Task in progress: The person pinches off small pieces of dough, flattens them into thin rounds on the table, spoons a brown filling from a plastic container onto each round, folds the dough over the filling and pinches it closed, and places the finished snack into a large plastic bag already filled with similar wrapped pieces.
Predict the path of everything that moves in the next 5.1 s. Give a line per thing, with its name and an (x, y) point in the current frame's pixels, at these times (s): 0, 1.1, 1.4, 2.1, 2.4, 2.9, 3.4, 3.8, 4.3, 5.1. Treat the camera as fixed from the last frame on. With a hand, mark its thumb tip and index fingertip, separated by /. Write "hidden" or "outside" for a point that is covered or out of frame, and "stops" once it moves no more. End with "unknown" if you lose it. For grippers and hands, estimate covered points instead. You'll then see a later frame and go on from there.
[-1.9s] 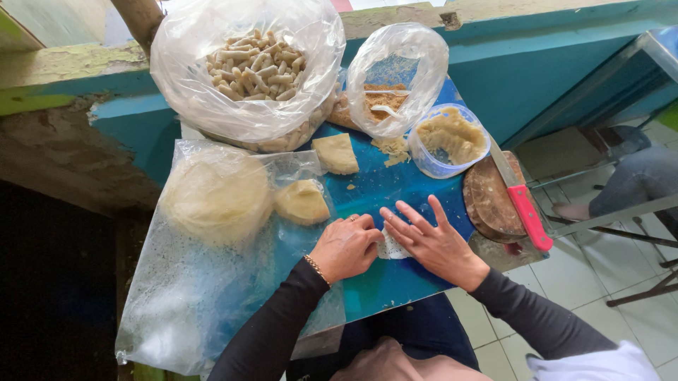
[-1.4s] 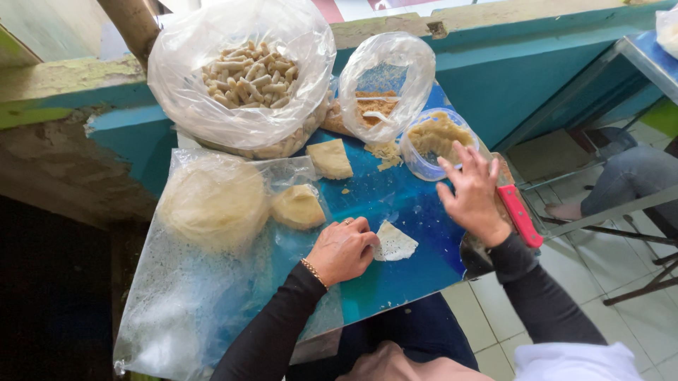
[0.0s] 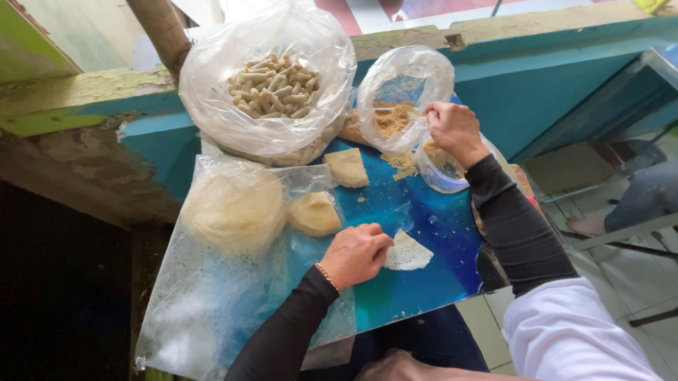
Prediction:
thin triangular dough wrapper: (407, 253) (428, 248) (425, 246) (413, 249) (413, 249) (418, 246) (419, 237) (419, 233) (415, 232) (413, 229)
small plastic spoon: (408, 116) (439, 239) (433, 235) hidden hidden hidden hidden hidden hidden hidden
left hand: (383, 252)/(389, 247) (412, 265)/(422, 251) (415, 266)/(430, 250) (397, 268)/(400, 256) (386, 260)/(377, 253) (399, 256)/(392, 251) (411, 257)/(408, 241) (412, 248)/(411, 245) (414, 245)/(409, 243) (410, 243)/(407, 241)
right hand: (430, 110)/(425, 112) (458, 234)/(450, 230) (453, 230)/(446, 227) (406, 117)/(406, 123) (423, 193)/(430, 193) (437, 248)/(441, 246) (425, 259)/(430, 239) (424, 255)/(425, 242) (418, 242)/(421, 236) (416, 238)/(419, 234)

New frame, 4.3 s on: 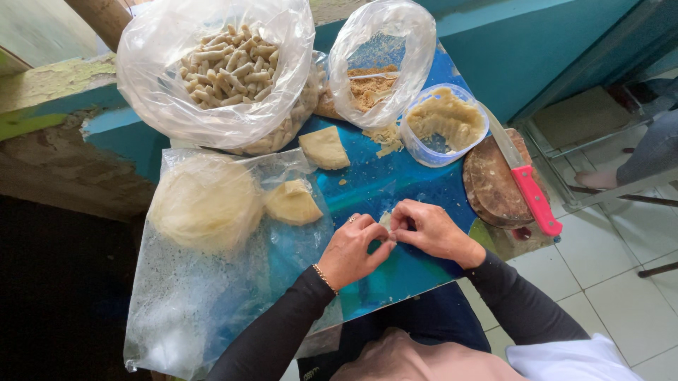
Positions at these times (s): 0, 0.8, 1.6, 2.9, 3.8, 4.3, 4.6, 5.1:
thin triangular dough wrapper: hidden hidden hidden hidden (294, 153) (299, 151) (316, 139) (350, 221)
left hand: (388, 242)/(382, 241) (383, 240)/(380, 237) (377, 231)/(376, 230) (334, 230)/(339, 226) (310, 198)/(303, 167) (309, 198)/(302, 172) (304, 197)/(300, 176) (349, 217)/(349, 218)
right hand: (393, 236)/(397, 229) (390, 233)/(394, 228) (385, 236)/(388, 226) (235, 86)/(214, 72) (307, 150)/(311, 146) (314, 143)/(316, 142) (322, 126)/(320, 127) (355, 225)/(355, 220)

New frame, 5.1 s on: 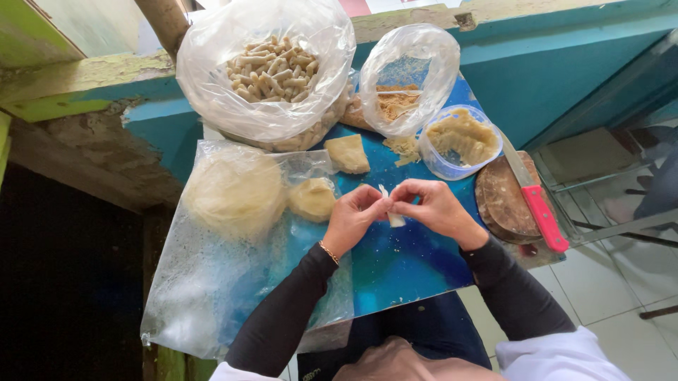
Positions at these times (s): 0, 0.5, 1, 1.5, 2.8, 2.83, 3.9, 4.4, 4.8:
thin triangular dough wrapper: (388, 203) (382, 194) (366, 187) (408, 213) (413, 242) stops
thin triangular dough wrapper: (395, 215) (421, 188) (408, 227) hidden (412, 220) stops
left hand: (387, 199)/(386, 201) (372, 196)/(372, 198) (358, 188)/(358, 189) (403, 227)/(399, 225) (403, 229)/(400, 224) (403, 228)/(399, 225) (405, 238)/(407, 228) (397, 233)/(400, 224) (396, 230)/(400, 223)
right hand: (392, 206)/(392, 203) (444, 188)/(439, 181) (421, 252)/(408, 237) (427, 222)/(418, 212) (434, 223)/(439, 212) (441, 217)/(446, 205) (467, 173)/(460, 161) (431, 213)/(411, 194) (440, 213)/(425, 204)

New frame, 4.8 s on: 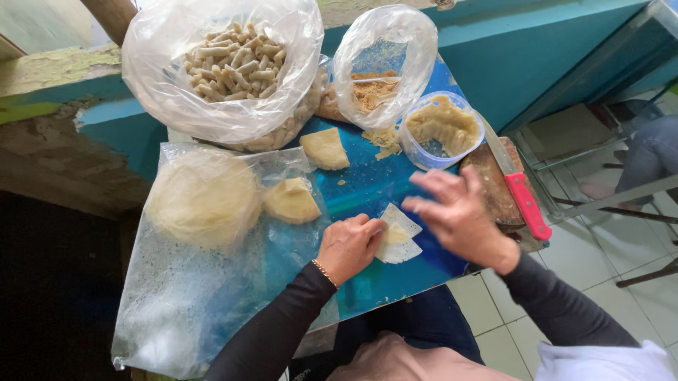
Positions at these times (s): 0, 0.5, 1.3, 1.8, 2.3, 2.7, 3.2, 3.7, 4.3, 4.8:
small plastic spoon: hidden hidden hidden hidden hidden hidden hidden (370, 93) (378, 89) (403, 235)
left hand: (380, 235)/(383, 228) (381, 230)/(381, 227) (380, 238)/(379, 236) (382, 247)/(380, 243) (379, 250)/(377, 246) (377, 249)/(375, 247) (375, 248)/(375, 245) (374, 243)/(373, 240) (373, 233)/(371, 230) (378, 239)/(382, 229)
right hand: (425, 216)/(409, 207) (457, 162)/(455, 140) (446, 173)/(439, 152) (422, 233)/(394, 215) (426, 228)/(415, 230) (448, 165)/(444, 156) (367, 102)/(387, 97) (384, 82)/(382, 87) (392, 77)/(388, 80) (426, 224)/(420, 222)

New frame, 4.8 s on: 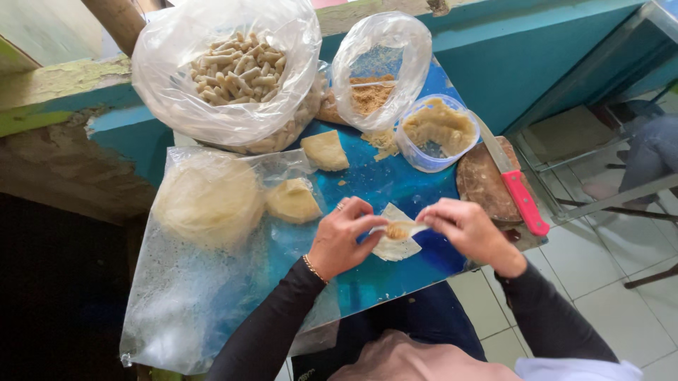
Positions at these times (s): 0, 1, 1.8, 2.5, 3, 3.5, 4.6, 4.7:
small plastic spoon: (405, 230) (411, 231) (391, 95) hidden hidden hidden hidden hidden
left hand: (381, 232)/(384, 222) (391, 255)/(402, 238) (380, 254)/(380, 239) (372, 246)/(364, 243) (381, 244)/(374, 240) (390, 259)/(388, 244) (387, 243)/(385, 243) (387, 244)/(384, 243)
right hand: (427, 218)/(421, 216) (432, 230)/(425, 223) (423, 91)/(417, 93) (418, 246)/(425, 240) (413, 247)/(417, 237) (409, 247)/(414, 238) (400, 248)/(400, 239) (399, 254)/(401, 243)

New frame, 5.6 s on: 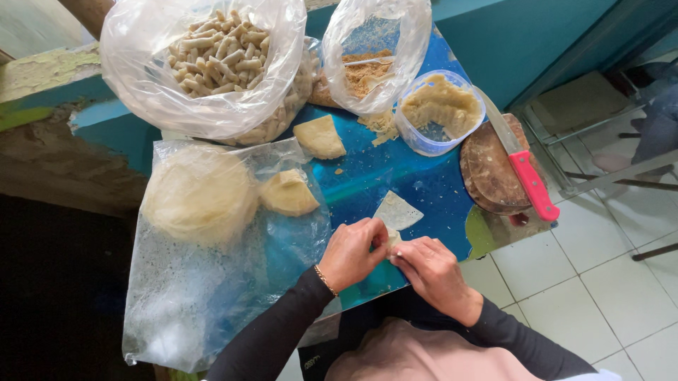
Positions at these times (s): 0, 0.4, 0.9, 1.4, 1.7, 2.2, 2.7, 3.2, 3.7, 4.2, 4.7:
thin triangular dough wrapper: (392, 242) (387, 248) (389, 254) (392, 253) (394, 251) (391, 251) (384, 241) (384, 145) (227, 2) hidden hidden
left hand: (386, 248)/(382, 246) (386, 271)/(383, 264) (379, 265)/(377, 263) (386, 257)/(381, 256) (389, 261)/(385, 258) (387, 257)/(386, 251) (379, 249)/(378, 238) (364, 238)/(365, 227) (366, 241)/(364, 235) (368, 249)/(367, 234) unknown
right hand: (397, 261)/(398, 252) (394, 260)/(396, 254) (404, 270)/(405, 256) (398, 259)/(398, 253) (398, 262)/(399, 256) (395, 260)/(397, 253) (388, 259)/(391, 235) (398, 152)/(390, 149) outside (420, 140)/(427, 122) (416, 163)/(421, 131)

